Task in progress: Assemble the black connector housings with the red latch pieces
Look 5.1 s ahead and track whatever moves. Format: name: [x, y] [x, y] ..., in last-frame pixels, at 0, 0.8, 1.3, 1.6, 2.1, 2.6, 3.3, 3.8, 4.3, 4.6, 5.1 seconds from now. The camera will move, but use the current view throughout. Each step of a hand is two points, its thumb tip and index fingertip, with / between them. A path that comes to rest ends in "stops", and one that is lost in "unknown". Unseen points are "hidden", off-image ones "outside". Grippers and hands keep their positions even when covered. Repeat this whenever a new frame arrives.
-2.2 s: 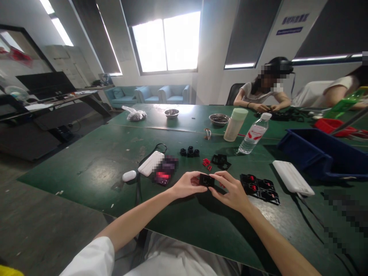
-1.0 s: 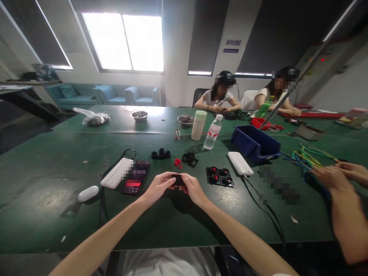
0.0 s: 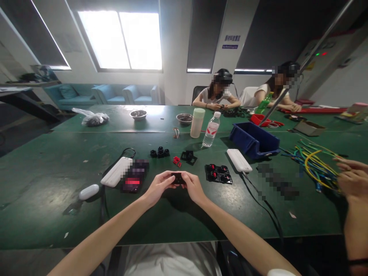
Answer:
left hand: [176, 177]/[180, 173] [176, 175]/[180, 172] [176, 175]/[178, 173] [174, 173]/[177, 171] [175, 174]/[176, 171] [175, 175]/[175, 171] [173, 172]/[173, 171] [171, 170]/[172, 168] [174, 171]/[173, 171] [174, 171]/[173, 171] [172, 169]/[173, 168]
right hand: [182, 172]/[173, 174] [181, 171]/[174, 174] [181, 170]/[174, 174] [179, 170]/[173, 172] [179, 171]/[174, 174] [181, 169]/[177, 171] [180, 174]/[177, 170] [178, 172]/[178, 175] [179, 171]/[178, 173] [179, 171]/[178, 174] [180, 171]/[178, 166]

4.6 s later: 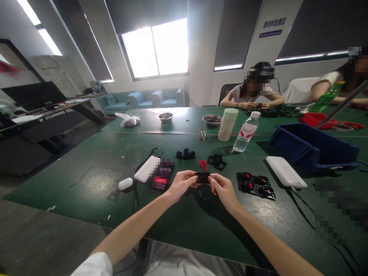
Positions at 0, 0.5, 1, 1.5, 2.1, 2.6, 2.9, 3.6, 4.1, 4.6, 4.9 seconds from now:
black connector housing assembly: [203, 178] [203, 178] [200, 178] [195, 171] [197, 174] [199, 175] stops
small red latch piece: [205, 168] [205, 168] [205, 168] [205, 169] [208, 175] [206, 176] [202, 177] [205, 178] [203, 176] [201, 176] [199, 176]
left hand: [202, 176]/[200, 176] [200, 174]/[199, 172] [205, 183]/[200, 174] [199, 176]/[195, 170] [198, 182]/[197, 170] [197, 182]/[199, 170] [196, 181]/[199, 170] [199, 182]/[202, 171] stops
right hand: [207, 177]/[206, 179] [208, 177]/[206, 171] [209, 174]/[206, 175] [207, 172]/[206, 168] [208, 176]/[207, 176] [208, 174]/[207, 173] [205, 178]/[206, 178] [207, 180]/[205, 180] [205, 181]/[202, 178] [206, 181]/[203, 172] [203, 183]/[202, 170]

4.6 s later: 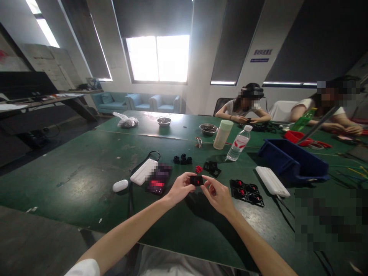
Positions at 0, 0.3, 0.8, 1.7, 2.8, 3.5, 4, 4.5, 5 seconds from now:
black connector housing assembly: [196, 180] [197, 181] [197, 185] [202, 188] [199, 189] [199, 183] [198, 185] [207, 193] [215, 186]
small red latch piece: [199, 181] [197, 181] hidden hidden hidden hidden hidden hidden [217, 186]
left hand: [195, 189]/[197, 177] [196, 187]/[197, 177] [198, 185]/[198, 180] [199, 189]/[201, 184] [200, 190]/[202, 185] [201, 186]/[198, 181] [202, 186]/[200, 181] [204, 193]/[203, 188] [206, 195]/[204, 183]
right hand: [203, 186]/[201, 177] [200, 188]/[199, 176] [200, 191]/[198, 183] [198, 191]/[196, 181] [202, 192]/[198, 184] unknown

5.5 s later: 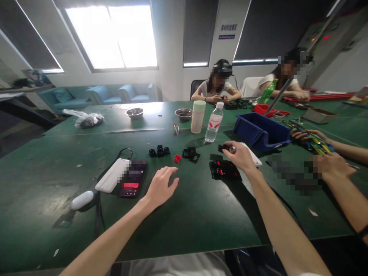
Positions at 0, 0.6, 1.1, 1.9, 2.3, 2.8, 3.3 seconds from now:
black connector housing assembly: [227, 149] [227, 156] stops
black connector socket: [167, 151] [167, 151] [167, 151] [167, 154] [169, 162] [170, 170] [171, 170]
flat black housing plate: hidden hidden [187, 151] [189, 149] [189, 149] [185, 152] [189, 167]
left hand: [177, 177]/[179, 170] [175, 176]/[177, 168] [168, 157]/[167, 145] [169, 156]/[168, 154] [170, 165]/[170, 155] [174, 173]/[169, 170] [173, 172]/[171, 165]
right hand: [224, 149]/[223, 144] [224, 151]/[225, 154] [188, 152]/[188, 147] [191, 153]/[187, 145] [192, 151]/[189, 144] [181, 155]/[183, 152] [188, 166]/[190, 168]

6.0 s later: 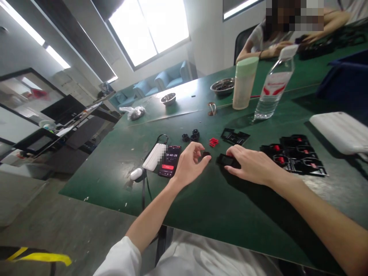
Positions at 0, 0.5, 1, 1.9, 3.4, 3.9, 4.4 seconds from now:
black connector socket: [206, 155] [206, 156] [210, 157] [211, 158] [212, 161] [211, 159] [214, 155]
flat black housing plate: [228, 160] [224, 159] [219, 159] [218, 159] [216, 160] [214, 159] [212, 155]
left hand: [213, 157]/[206, 150] [210, 160]/[206, 153] [217, 165]/[212, 154] [217, 161]/[215, 152] [212, 157]/[214, 157] [212, 160]/[211, 154] [211, 154]/[212, 152]
right hand: [226, 164]/[227, 156] [225, 162]/[223, 154] [221, 163]/[213, 154] [220, 164]/[212, 156] [218, 159]/[217, 158] [218, 158]/[215, 155] [219, 155]/[214, 152]

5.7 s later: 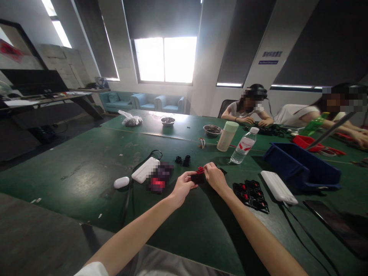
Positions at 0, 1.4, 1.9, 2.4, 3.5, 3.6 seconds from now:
small red latch piece: [202, 170] [205, 181] stops
right hand: [205, 168]/[203, 170] [208, 184]/[206, 182] [208, 186]/[202, 183] stops

